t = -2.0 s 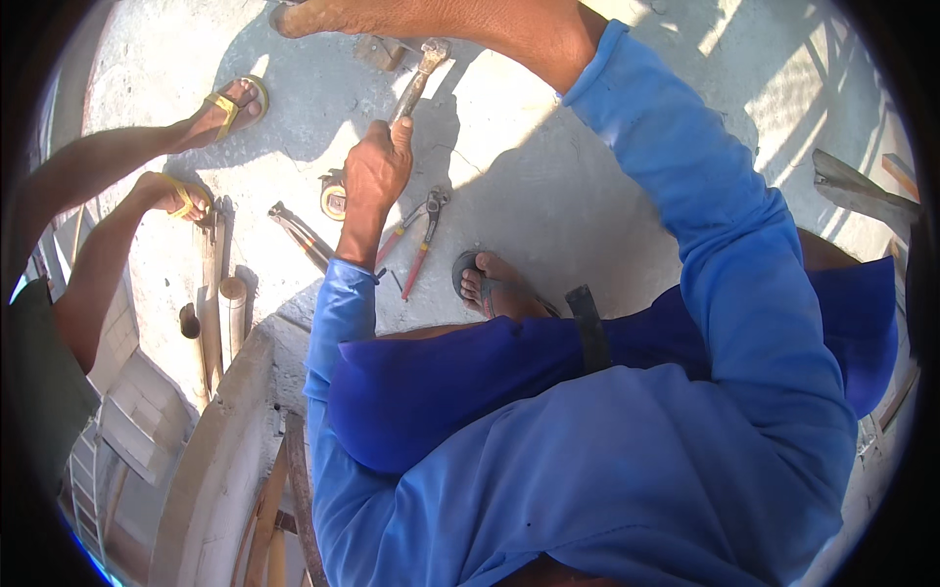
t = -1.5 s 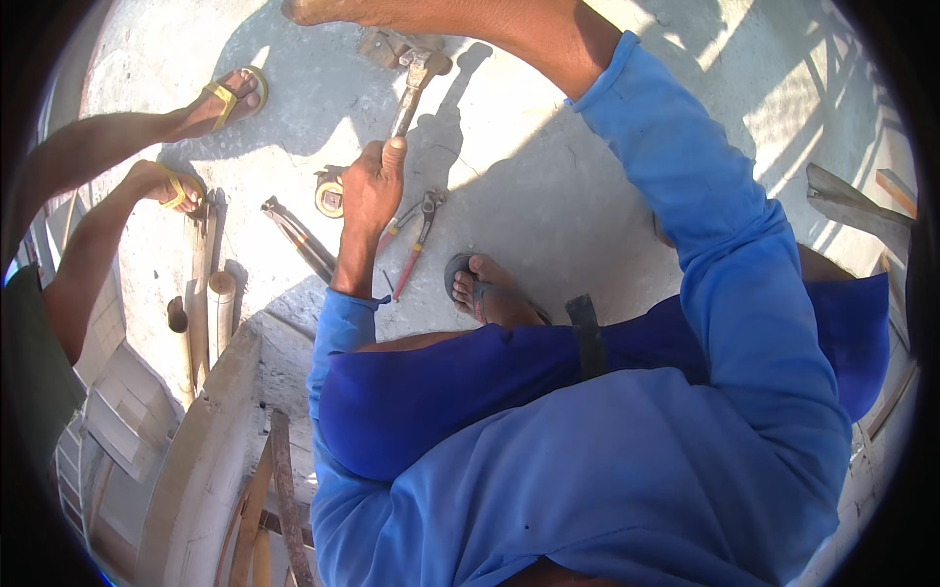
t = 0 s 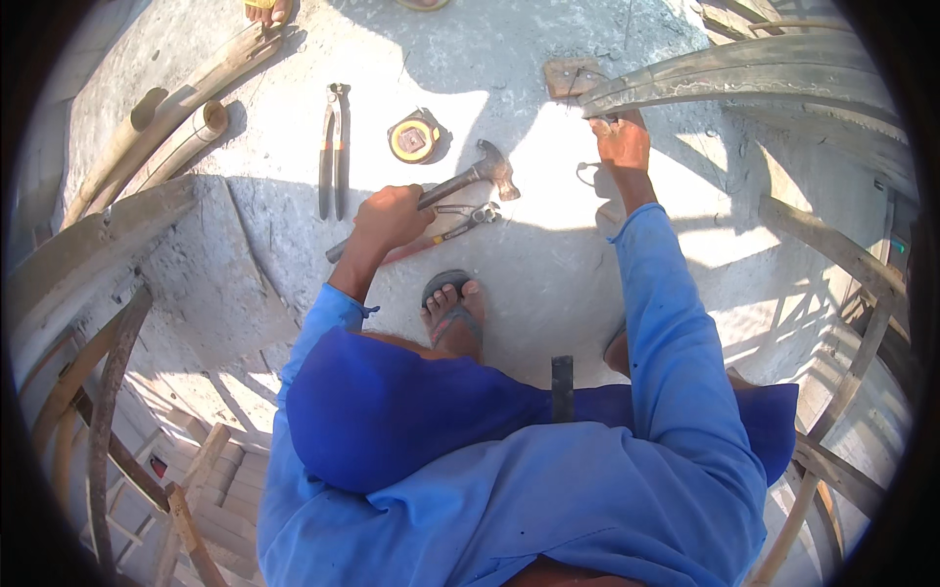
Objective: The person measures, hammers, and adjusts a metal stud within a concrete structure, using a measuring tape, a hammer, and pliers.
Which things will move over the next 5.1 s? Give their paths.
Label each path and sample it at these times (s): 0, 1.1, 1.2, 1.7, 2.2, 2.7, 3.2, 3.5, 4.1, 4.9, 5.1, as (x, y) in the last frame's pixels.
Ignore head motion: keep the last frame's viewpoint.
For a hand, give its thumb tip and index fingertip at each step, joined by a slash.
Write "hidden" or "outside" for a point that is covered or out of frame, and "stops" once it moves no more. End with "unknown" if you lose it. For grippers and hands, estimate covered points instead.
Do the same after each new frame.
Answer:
claw hammer: (441, 191) (414, 183) stops
left hand: (431, 214)/(415, 203) (434, 336)/(434, 330) (438, 370)/(438, 366) (409, 374)/(409, 371) (389, 353)/(389, 350) (335, 282)/(333, 276) (332, 248)/(330, 243) (337, 230)/(336, 227) (333, 230)/(331, 229) (433, 107)/(426, 101) (451, 117)/(446, 112)
right hand: (592, 121)/(608, 127) (631, 112)/(627, 85) (637, 114)/(633, 88) (634, 109)/(631, 84) (624, 100)/(616, 72) (607, 93)/(608, 82) (588, 71)/(586, 64) (585, 52)/(580, 54) (675, 57)/(677, 63) (720, 200)/(720, 191) (723, 200)/(723, 191)

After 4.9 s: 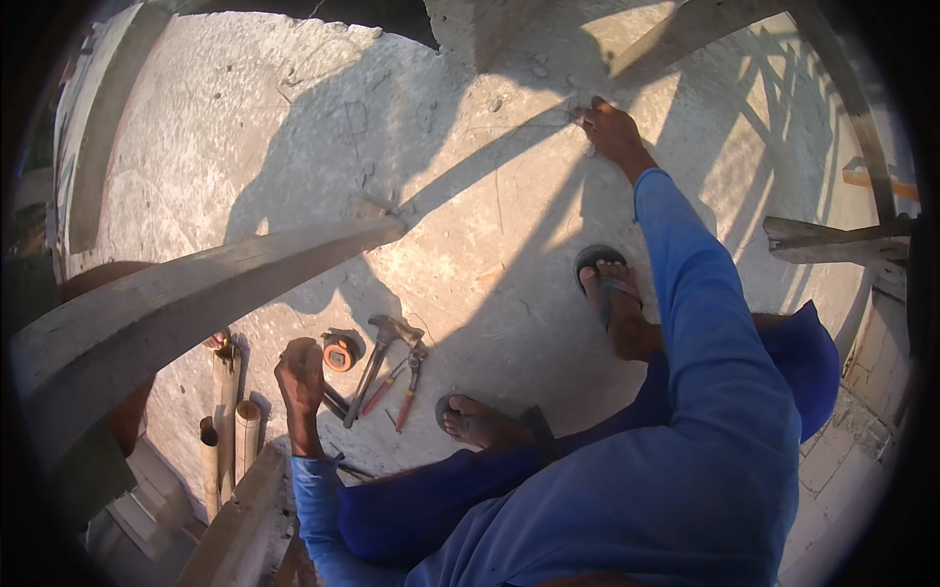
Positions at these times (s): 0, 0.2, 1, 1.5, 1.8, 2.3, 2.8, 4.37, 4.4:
thin tie wire: (538, 126) (535, 122) (337, 406) (315, 441) (309, 445) (312, 425) (319, 414) (323, 261) (322, 264)
left hand: (315, 349)/(312, 344) (324, 349)/(323, 345) (392, 353)/(392, 340) (390, 348)/(389, 341) (403, 360)/(407, 361) (379, 343)/(375, 331) (375, 354)/(382, 352) (379, 225)/(381, 218) (378, 227)/(380, 219)
right hand: (584, 123)/(577, 114) (582, 123)/(574, 116) (436, 287)/(432, 280) (413, 327)/(414, 323) (419, 288)/(425, 288) (410, 310)/(408, 309) (418, 282)/(425, 282) (373, 192)/(375, 187) (373, 195)/(375, 190)

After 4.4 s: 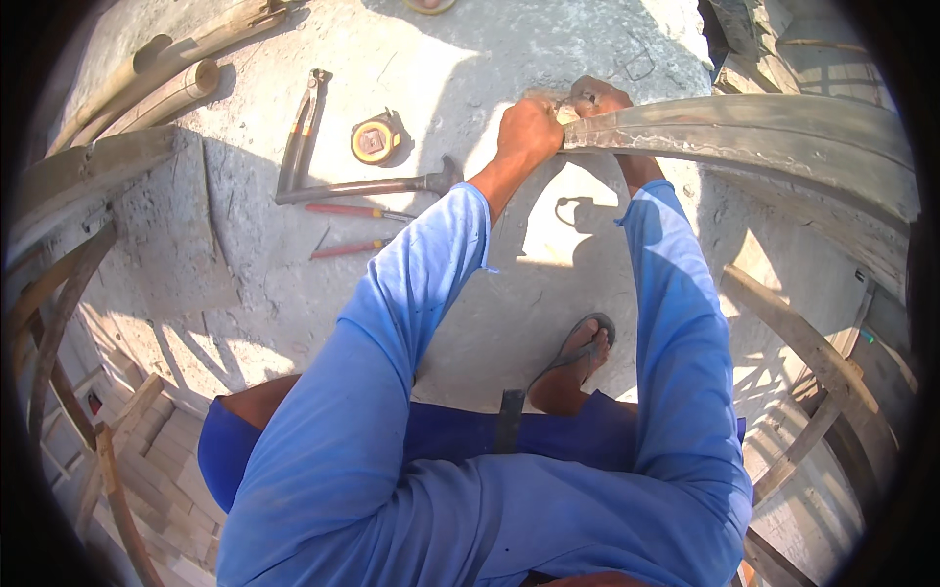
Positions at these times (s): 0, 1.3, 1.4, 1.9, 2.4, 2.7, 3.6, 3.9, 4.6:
thin tie wire: (566, 101) (558, 153) (560, 151) (559, 153) (560, 152) (554, 152) hidden hidden hidden
left hand: (548, 121)/(550, 118) (539, 153)/(544, 157) (535, 151)/(540, 155) (537, 148)/(541, 152) (545, 151)/(547, 157) (551, 155)/(548, 153) (552, 144)/(548, 148) (547, 131)/(544, 117) (555, 139)/(562, 106)
right hand: (575, 104)/(577, 103) (575, 153)/(570, 149) (579, 151)/(573, 148) (571, 160)/(567, 165) (565, 155)/(560, 169) (564, 154)/(559, 166) (581, 146)/(586, 163) (587, 153)/(588, 147) (585, 155)/(586, 149)

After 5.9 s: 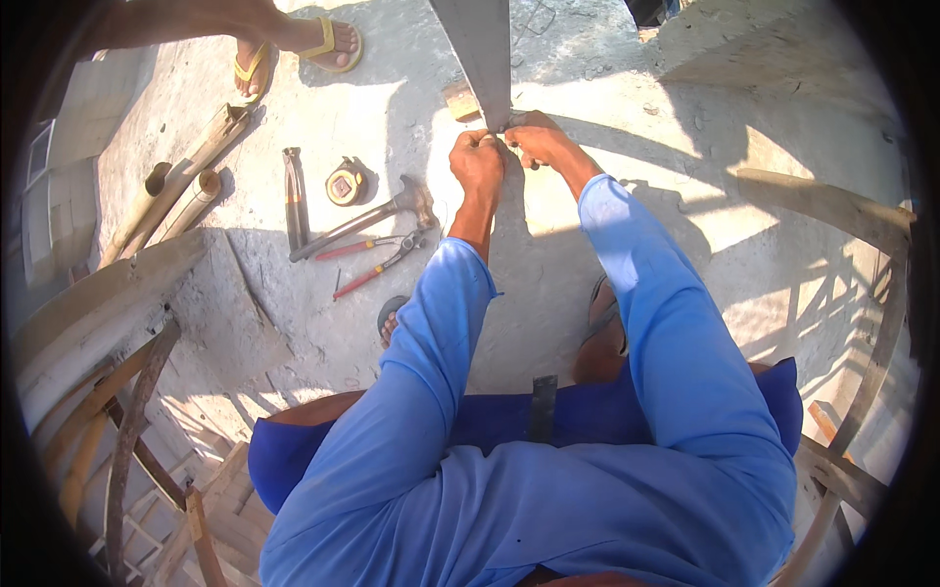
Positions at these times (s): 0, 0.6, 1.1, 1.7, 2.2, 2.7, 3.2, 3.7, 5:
thin tie wire: (499, 136) (501, 140) (507, 139) (478, 142) (495, 138) (494, 135) (497, 132) (501, 136) (504, 145)
left hand: (488, 137)/(489, 135) (495, 145)/(493, 135) (518, 156)/(505, 147) (491, 152)/(484, 148) (494, 146)/(492, 140) (488, 143)/(489, 134) (485, 147)/(486, 137) (482, 145)/(482, 137) (513, 159)/(521, 156)
right hand: (512, 138)/(517, 151) (510, 134)/(513, 146) (514, 135)/(520, 146) (494, 159)/(484, 155) (499, 142)/(499, 154) (504, 150)/(499, 148) (508, 134)/(518, 131) (514, 137)/(517, 134) (505, 140)/(511, 141)

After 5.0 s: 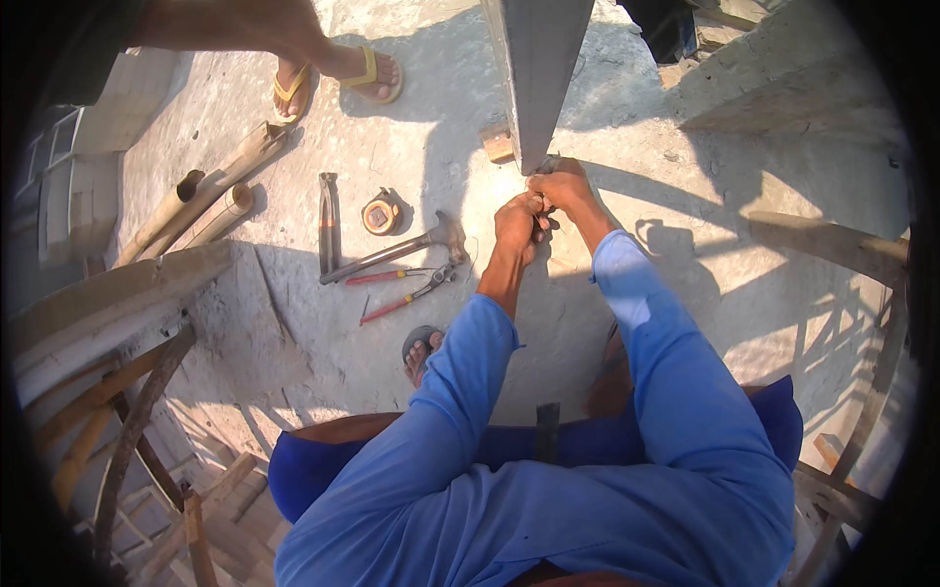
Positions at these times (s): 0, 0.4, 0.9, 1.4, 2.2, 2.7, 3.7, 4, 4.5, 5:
red-handled pliers: (405, 288) (405, 288) (405, 288) (398, 290) (464, 267) (508, 249) (529, 242) (548, 247) stops
left hand: (538, 201)/(546, 199) (538, 208)/(549, 202) (390, 154)/(393, 144) (405, 308)/(404, 268) (462, 275)/(466, 258) (514, 259)/(513, 222) (534, 252)/(528, 227) (555, 253)/(567, 241) (553, 257)/(564, 264) (570, 259)/(577, 265)
right hand: (531, 182)/(536, 183) (533, 181)/(540, 183) (534, 178)/(543, 181) (540, 181)/(534, 190) (539, 181)/(542, 180) (536, 188)/(541, 186) (545, 187)/(549, 187) (539, 187)/(548, 191) (530, 197)/(541, 196) (530, 203)/(534, 205)

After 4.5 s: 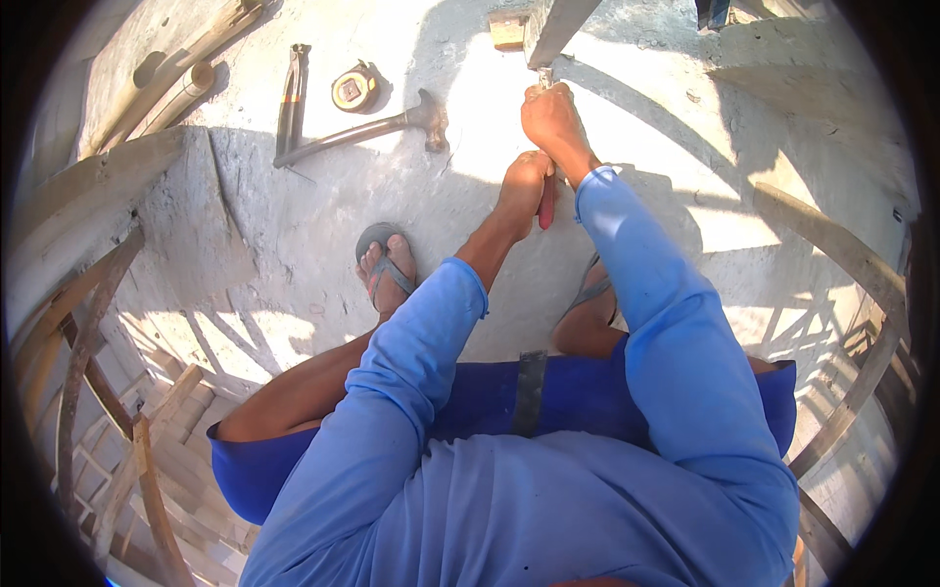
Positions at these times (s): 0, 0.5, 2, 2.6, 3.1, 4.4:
red-handled pliers: (548, 153) (553, 151) (553, 138) (550, 149) (532, 144) (408, 68)
left hand: (546, 163)/(556, 173) (567, 168)/(573, 178) (554, 148)/(576, 151) (556, 174)/(554, 182) (539, 159)/(509, 172) (402, 79)/(391, 78)
right hand: (530, 96)/(540, 99) (529, 101)/(532, 105) (533, 96)/(525, 105) (534, 116)/(535, 123) (531, 111)/(534, 120) unknown

